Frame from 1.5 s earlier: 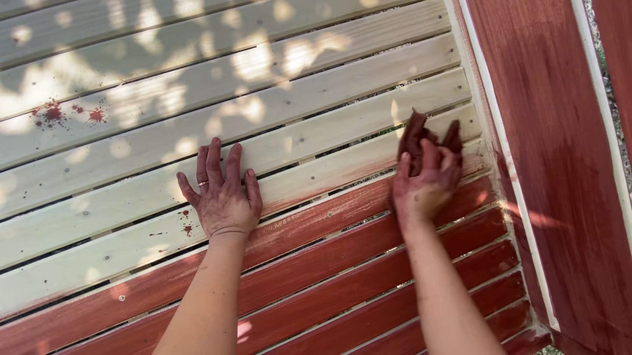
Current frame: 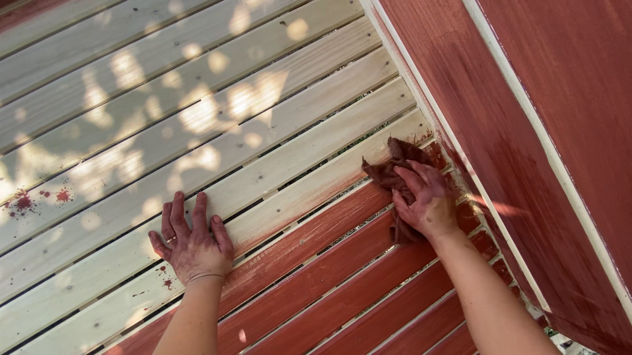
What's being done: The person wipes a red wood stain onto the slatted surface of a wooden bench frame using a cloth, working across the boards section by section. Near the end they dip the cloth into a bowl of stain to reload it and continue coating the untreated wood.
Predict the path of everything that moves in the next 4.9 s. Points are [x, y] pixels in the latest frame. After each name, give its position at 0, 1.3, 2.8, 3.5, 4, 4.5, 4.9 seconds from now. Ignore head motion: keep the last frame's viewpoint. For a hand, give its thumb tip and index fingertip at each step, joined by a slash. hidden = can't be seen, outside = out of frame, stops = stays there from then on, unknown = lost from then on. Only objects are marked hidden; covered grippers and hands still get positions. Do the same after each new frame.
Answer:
reddish-brown stained cloth: [398, 177] [446, 221] [424, 212] [464, 269] [385, 187] [410, 162] [383, 200]
left hand: [216, 220]/[204, 195] [283, 192]/[279, 166] [271, 198]/[266, 174] [283, 199]/[278, 173] [278, 200]/[273, 174] [277, 197]/[273, 172] [279, 195]/[276, 166]
right hand: [398, 188]/[404, 164] [438, 219]/[463, 202] [425, 209]/[440, 185] [462, 256]/[482, 247] [362, 209]/[378, 190] [400, 175]/[411, 158] [367, 208]/[379, 194]

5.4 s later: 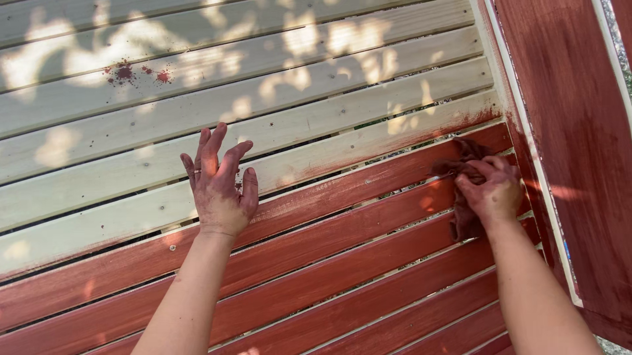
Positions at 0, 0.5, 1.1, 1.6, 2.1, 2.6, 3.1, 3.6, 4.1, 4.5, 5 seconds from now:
reddish-brown stained cloth: [467, 182] [327, 199] [253, 179] [434, 143] [306, 185] [310, 220] [361, 204] [456, 172] [316, 207] [330, 188] [349, 179]
left hand: [249, 171]/[251, 146] [150, 178]/[149, 153] [115, 176]/[109, 152] [184, 176]/[164, 150] [177, 185]/[167, 157] [185, 184]/[173, 156] [171, 185]/[163, 155] [175, 185]/[166, 156] [182, 177]/[174, 149] [171, 170]/[164, 141] [133, 181]/[113, 148]
right hand: [457, 179]/[469, 163] [306, 230]/[311, 205] [263, 213]/[255, 194] [414, 158]/[427, 151] [303, 207]/[310, 197] [292, 247]/[297, 235] [347, 217]/[356, 201] [441, 181]/[469, 152] [305, 235]/[305, 211] [346, 217]/[338, 193] [347, 204]/[348, 184]

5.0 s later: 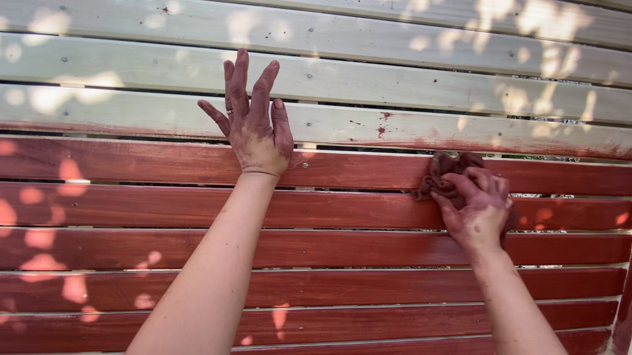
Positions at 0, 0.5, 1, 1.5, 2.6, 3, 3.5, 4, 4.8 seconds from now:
reddish-brown stained cloth: [452, 177] [177, 167] [337, 143] [452, 150] [366, 152] outside [232, 193] [290, 200] outside
left hand: [273, 102]/[273, 64] [1, 90]/outside [70, 132]/[49, 92] [72, 166]/[38, 130] outside outside outside outside outside
right hand: [438, 200]/[450, 181] [134, 181]/[117, 163] [334, 161]/[332, 137] [435, 163]/[455, 152] [339, 156]/[373, 139] outside [237, 231]/[230, 200] [267, 215]/[288, 197] outside/[16, 225]

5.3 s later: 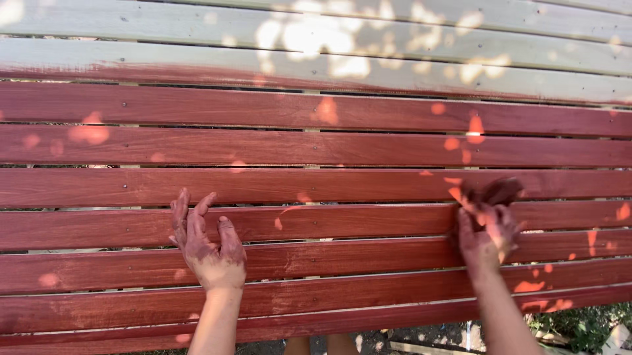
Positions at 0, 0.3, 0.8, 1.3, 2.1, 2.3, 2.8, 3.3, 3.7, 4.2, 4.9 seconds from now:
reddish-brown stained cloth: [486, 205] [329, 188] [426, 189] [532, 214] [250, 186] [103, 185] [234, 226] [424, 237] [166, 269] [350, 270] [529, 257]
left hand: [224, 217]/[215, 195] [248, 213]/[242, 192] [292, 199]/[292, 175] [318, 203]/[320, 181] [142, 185]/[135, 163] outside [98, 219]/[91, 197] [158, 237]/[146, 218] [69, 271]/[50, 256] [178, 234]/[166, 210] [279, 214]/[278, 193]
right hand: [459, 214]/[476, 204] [309, 211]/[311, 200] [423, 210]/[419, 202] [523, 210]/[544, 209] [216, 215]/[229, 195] [69, 229]/[70, 201] [237, 278]/[232, 254] [413, 285]/[414, 263] [131, 321]/[117, 291] [369, 306]/[363, 290] [526, 245]/[558, 240]

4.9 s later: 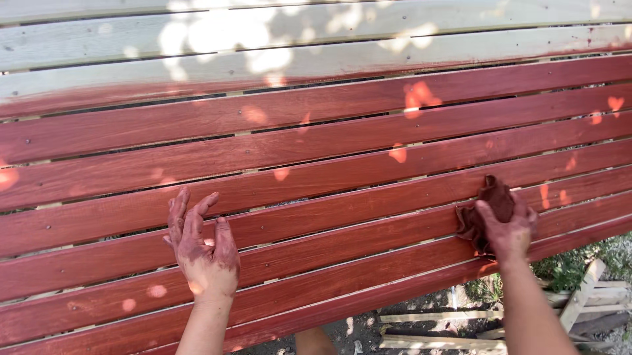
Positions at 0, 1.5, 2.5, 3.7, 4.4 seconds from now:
reddish-brown stained cloth: [489, 212] [180, 243] outside outside outside
left hand: [222, 220]/[216, 199] outside outside outside outside
right hand: [485, 202]/[514, 191] [184, 265]/[185, 232] outside outside outside

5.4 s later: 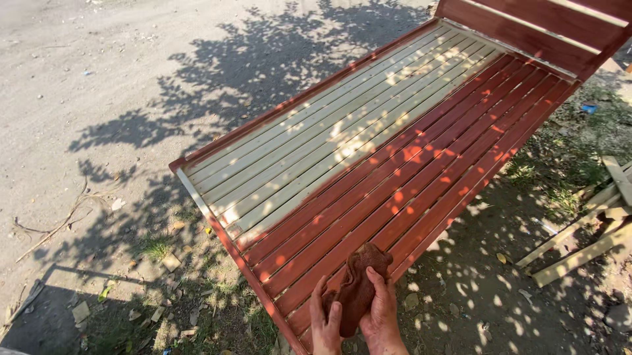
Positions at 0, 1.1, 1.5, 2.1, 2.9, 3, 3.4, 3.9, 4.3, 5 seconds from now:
reddish-brown stained cloth: [355, 286] [247, 257] [272, 270] [272, 250] [173, 188] [175, 175] [164, 142] [160, 118] [165, 101] [202, 54]
left hand: [339, 299]/[325, 278] [233, 237]/[241, 232] [251, 246]/[263, 245] [241, 230]/[258, 236] [141, 172]/[159, 178] [141, 160]/[157, 167] [128, 133]/[140, 136] [143, 107]/[165, 124] [158, 84]/[178, 103] [200, 34]/[211, 48]
right hand: [372, 269]/[373, 260] [279, 245]/[267, 245] [317, 261]/[299, 254] [300, 230]/[293, 226] [196, 161]/[187, 163] [198, 150]/[188, 152] [196, 122]/[187, 122] [176, 99]/[176, 101] [185, 82]/[181, 83] [218, 43]/[215, 46]

